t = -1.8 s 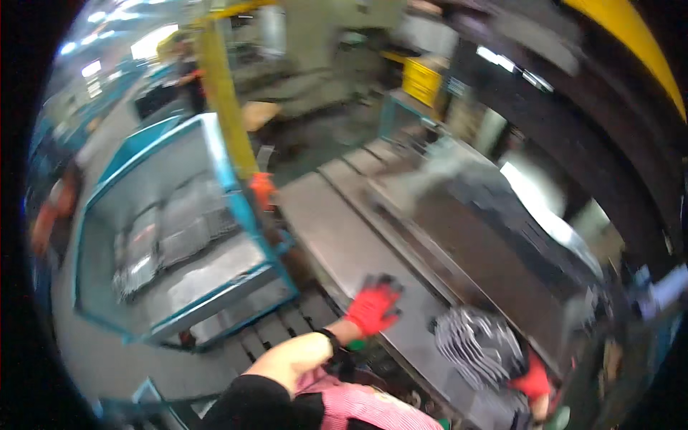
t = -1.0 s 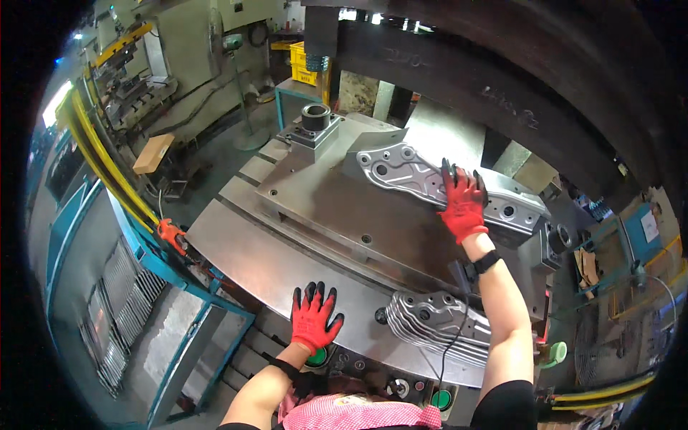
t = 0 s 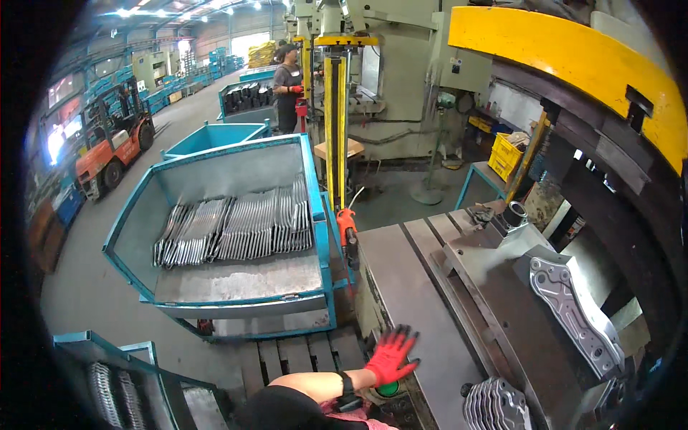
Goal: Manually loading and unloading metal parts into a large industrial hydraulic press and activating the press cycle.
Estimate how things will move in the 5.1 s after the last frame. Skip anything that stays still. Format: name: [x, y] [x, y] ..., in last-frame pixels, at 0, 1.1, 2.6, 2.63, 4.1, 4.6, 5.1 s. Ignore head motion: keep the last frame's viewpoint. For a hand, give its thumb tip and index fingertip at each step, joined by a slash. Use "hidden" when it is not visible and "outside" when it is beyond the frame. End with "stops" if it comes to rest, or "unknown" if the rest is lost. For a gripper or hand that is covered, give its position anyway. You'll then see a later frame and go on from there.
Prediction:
left hand: [417, 361]/[416, 333] [397, 376]/[381, 361] [372, 381]/[371, 348] [374, 382]/[373, 349] unknown
right hand: [517, 417]/[553, 407] [490, 421]/[518, 416] outside outside outside outside outside

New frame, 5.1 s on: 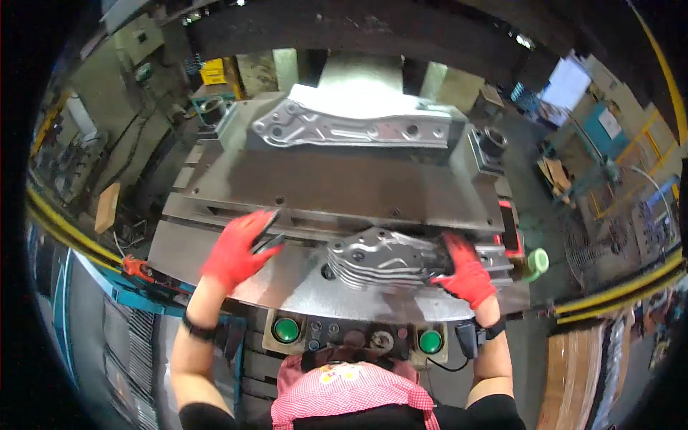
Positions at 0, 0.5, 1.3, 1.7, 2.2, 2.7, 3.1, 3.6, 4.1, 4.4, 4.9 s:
stamped silver metal bracket: [349, 129] [340, 129] [246, 263] [248, 257] stops
stamped silver metal bracket: [417, 255] [412, 258] [420, 250] [407, 184] [347, 135] [346, 132] stops
left hand: [278, 250]/[272, 213] [331, 127]/[333, 114] [229, 258]/[237, 247] [241, 275]/[241, 250] [248, 340]/[236, 320] [296, 334]/[265, 318] [292, 334]/[262, 313] [290, 332]/[261, 313] [291, 330]/[260, 311] [249, 324]/[233, 308] [335, 130]/[342, 106]
right hand: [432, 280]/[445, 233] [409, 288]/[421, 236] [439, 282]/[432, 227] [404, 219]/[400, 162] [339, 152]/[326, 108] [496, 273]/[524, 268] [428, 341]/[447, 330] [425, 342]/[450, 330] [425, 339]/[446, 328] [488, 313]/[511, 312] [417, 293]/[423, 240]

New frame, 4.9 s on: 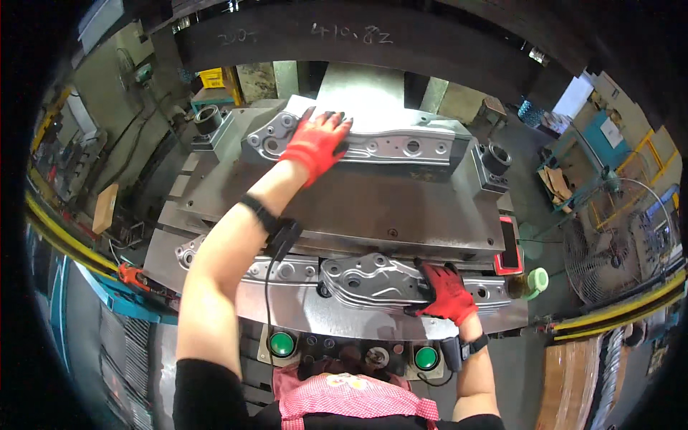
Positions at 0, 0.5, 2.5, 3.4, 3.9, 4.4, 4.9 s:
stamped silver metal bracket: [349, 145] [271, 221] [245, 259] stops
stamped silver metal bracket: [414, 284] [419, 285] [354, 145] [348, 143] stops
left hand: [340, 146]/[348, 121] [237, 214]/[247, 203] [254, 343]/[240, 324] [289, 344]/[260, 320] [287, 345]/[258, 319] [287, 342]/[258, 318] [272, 291]/[245, 270]
right hand: [417, 313]/[426, 260] [423, 316]/[430, 261] [346, 169]/[335, 120] [426, 359]/[448, 348] [422, 357]/[440, 343] [426, 354]/[445, 343] [421, 281]/[438, 254]

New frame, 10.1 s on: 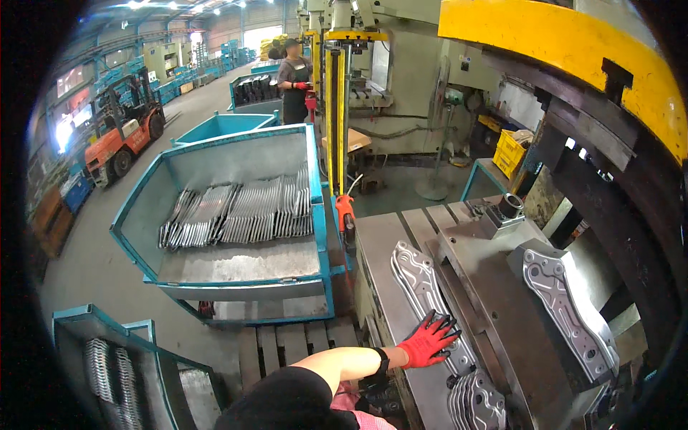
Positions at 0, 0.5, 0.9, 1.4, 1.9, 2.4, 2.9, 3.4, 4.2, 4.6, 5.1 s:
stamped silver metal bracket: [561, 312] [561, 312] [561, 312] [562, 317] [445, 302] [437, 311] stops
stamped silver metal bracket: [488, 404] [488, 404] [488, 404] [488, 404] [488, 404] [488, 404] [500, 427] outside [563, 318] stops
left hand: [446, 356]/[460, 333] [444, 359]/[458, 338] [497, 343]/[521, 313] [567, 308]/[571, 308] [445, 281]/[459, 284] [431, 339]/[454, 322] [428, 341]/[446, 339] [405, 351]/[427, 337] [352, 354]/[364, 339] [369, 370]/[365, 342] [362, 370]/[366, 338]
right hand: outside/[522, 429] outside outside outside outside outside outside outside [549, 333]/[577, 295] outside outside

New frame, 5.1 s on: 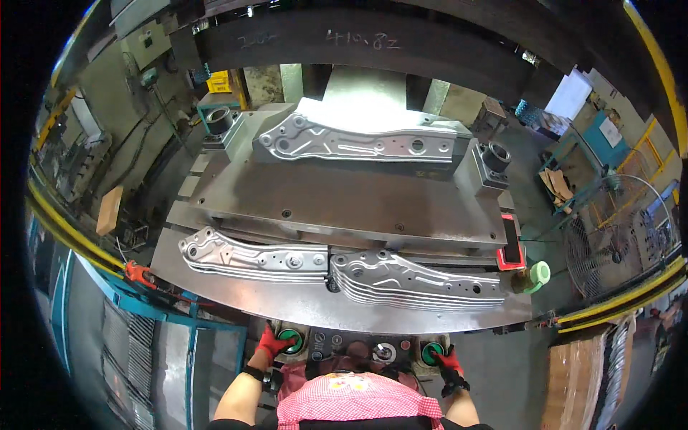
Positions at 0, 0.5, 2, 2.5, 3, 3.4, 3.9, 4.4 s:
stamped silver metal bracket: [357, 145] [357, 145] [357, 145] [357, 145] [358, 144] [282, 212] [256, 251] [254, 253]
left hand: [295, 341]/[266, 320] [294, 341]/[265, 318] [271, 326]/[248, 321] [239, 242]/[209, 212] [352, 141]/[356, 130] [249, 200]/[264, 184] [245, 248]/[250, 230] [290, 286]/[284, 257]
right hand: [431, 352]/[446, 341] [430, 352]/[449, 341] [417, 269]/[429, 250] [408, 276]/[418, 256] [410, 280]/[423, 257] [415, 280]/[425, 258] [418, 274]/[426, 254] [415, 274]/[426, 253]

